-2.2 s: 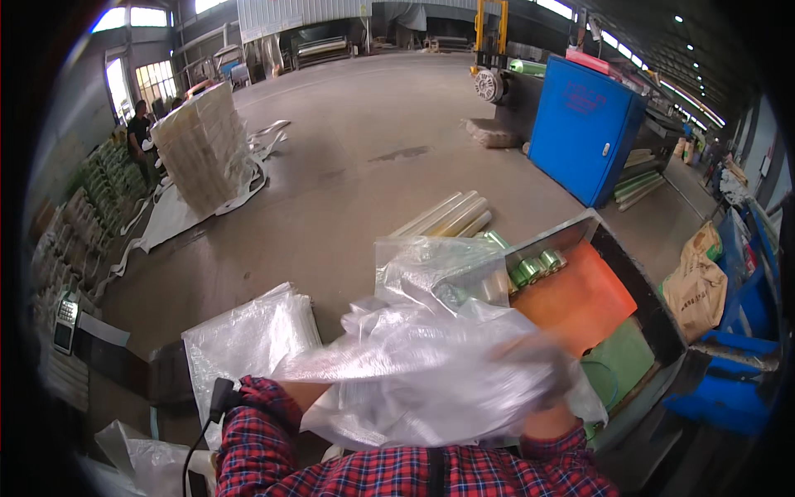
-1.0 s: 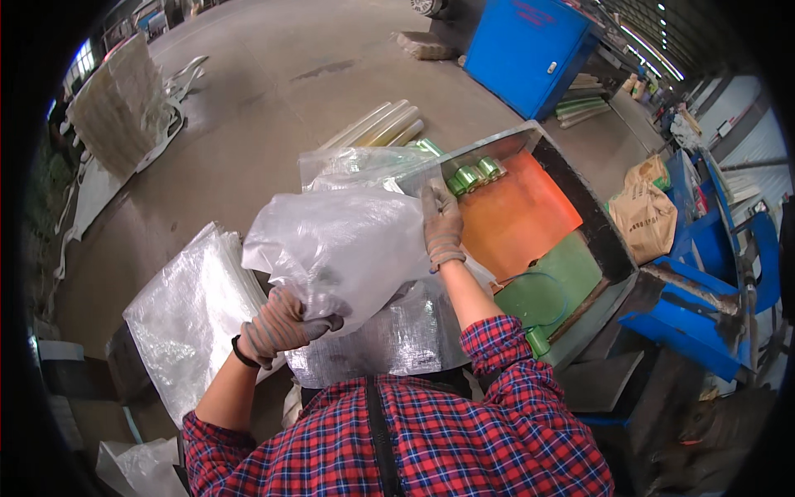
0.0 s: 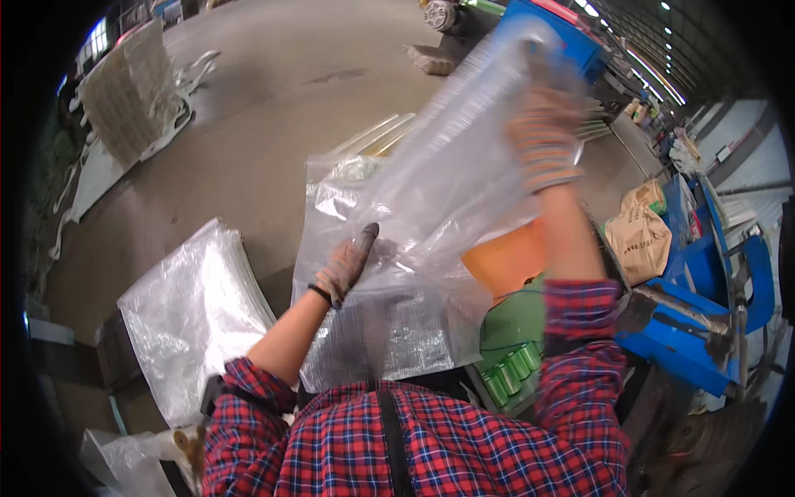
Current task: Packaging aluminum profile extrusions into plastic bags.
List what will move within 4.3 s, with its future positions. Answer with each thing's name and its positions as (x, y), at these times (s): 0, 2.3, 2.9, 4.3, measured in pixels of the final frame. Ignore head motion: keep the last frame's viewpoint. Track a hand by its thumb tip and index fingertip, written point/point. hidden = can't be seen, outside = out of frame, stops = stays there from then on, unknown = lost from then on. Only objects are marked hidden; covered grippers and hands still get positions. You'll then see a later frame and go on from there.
translucent woven plastic bag: (457, 180) (379, 265) (361, 258) (375, 280)
left hand: (381, 246)/(377, 243) (284, 303)/(291, 310) (210, 262)/(210, 272) (290, 325)/(292, 329)
right hand: (560, 110)/(567, 119) (495, 249)/(497, 248) (449, 278)/(448, 276) (457, 343)/(457, 332)

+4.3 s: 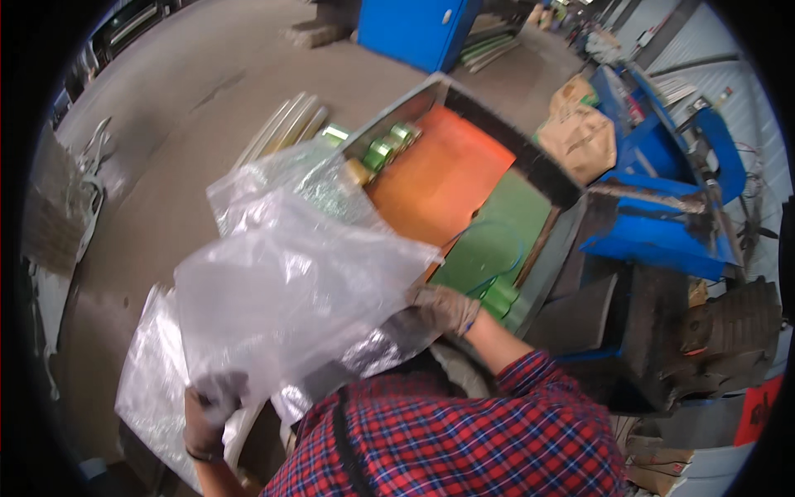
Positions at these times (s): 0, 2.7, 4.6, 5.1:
translucent woven plastic bag: (292, 296) (317, 271) (191, 270) (181, 396)
left hand: (231, 380)/(238, 380) (219, 340)/(223, 367) (151, 321)/(144, 316) (223, 488)/(221, 487)
right hand: (407, 319)/(403, 308) (442, 248)/(450, 237) (381, 264)/(362, 259) (276, 398)/(261, 388)

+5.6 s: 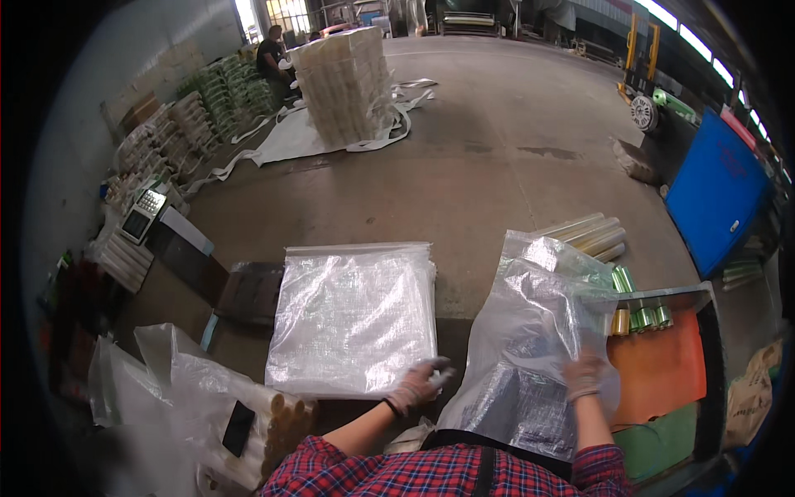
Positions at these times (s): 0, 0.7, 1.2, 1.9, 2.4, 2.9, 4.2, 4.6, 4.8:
translucent woven plastic bag: (540, 342) (561, 368) (566, 365) (560, 360) (565, 359) (574, 359) (591, 356) (586, 364) (602, 374)
left hand: (442, 377)/(436, 362) (484, 387)/(474, 388) (452, 368)/(456, 371) (499, 394)/(498, 397) (499, 390)/(499, 389) (514, 388)/(516, 349) (466, 353)/(468, 349) (497, 363)/(501, 363) (538, 361)/(522, 369)
right hand: (567, 362)/(571, 358) (615, 432)/(628, 427) (477, 406)/(486, 401) (510, 405)/(510, 404) (520, 402)/(518, 399) (559, 380)/(560, 376) (629, 426)/(623, 406) (666, 398)/(651, 391) (659, 421)/(667, 403)

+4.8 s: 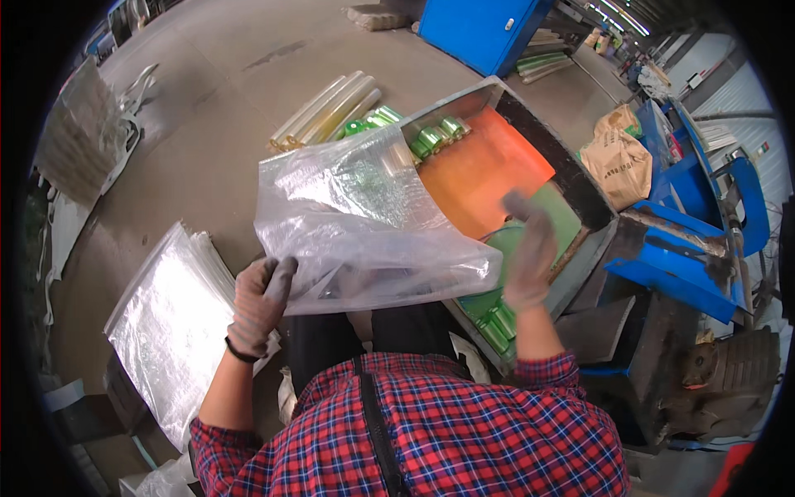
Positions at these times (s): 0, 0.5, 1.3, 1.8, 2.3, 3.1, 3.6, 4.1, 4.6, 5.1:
translucent woven plastic bag: (360, 230) (341, 249) (343, 256) (347, 225) (263, 177) (297, 212) (377, 118) (326, 224) (313, 257) (310, 159)
left hand: (288, 261)/(283, 280) (237, 344)/(241, 346) (306, 283)/(312, 267) (194, 197)/(195, 164) (240, 202)/(262, 185) (396, 232)/(394, 198) (342, 263)/(336, 234) (275, 268)/(300, 264) (206, 292)/(225, 287) (204, 271)/(206, 281)
right hand: (498, 235)/(498, 209) (365, 237)/(371, 236) (378, 268)/(394, 280) (524, 161)/(512, 179) (404, 206)/(411, 185) (407, 215)/(400, 177) (317, 205)/(335, 199) (383, 272)/(381, 271) (421, 212)/(421, 209) (445, 191)/(456, 176)

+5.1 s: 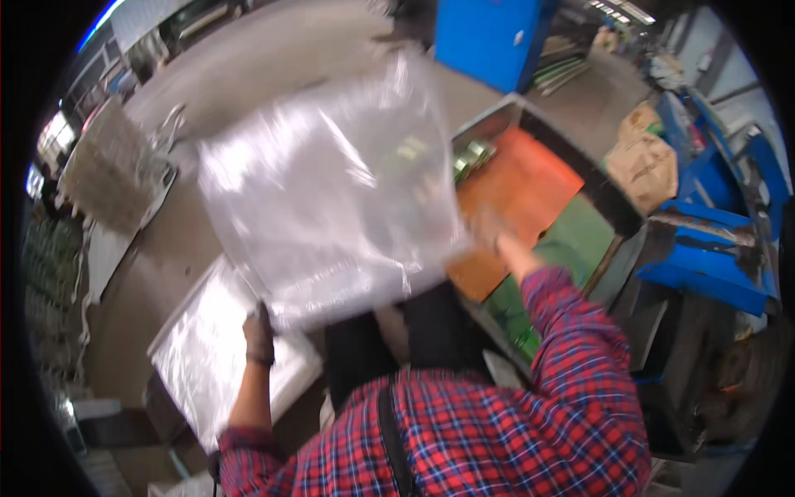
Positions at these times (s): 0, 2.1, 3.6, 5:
translucent woven plastic bag: (335, 193) (376, 122) (323, 265) (222, 350)
left hand: (241, 301)/(243, 311) (330, 280)/(357, 267) (264, 280)/(254, 266) (292, 347)/(292, 345)
right hand: (468, 212)/(477, 196) (295, 302)/(258, 260) (484, 306)/(471, 296) (316, 393)/(314, 377)

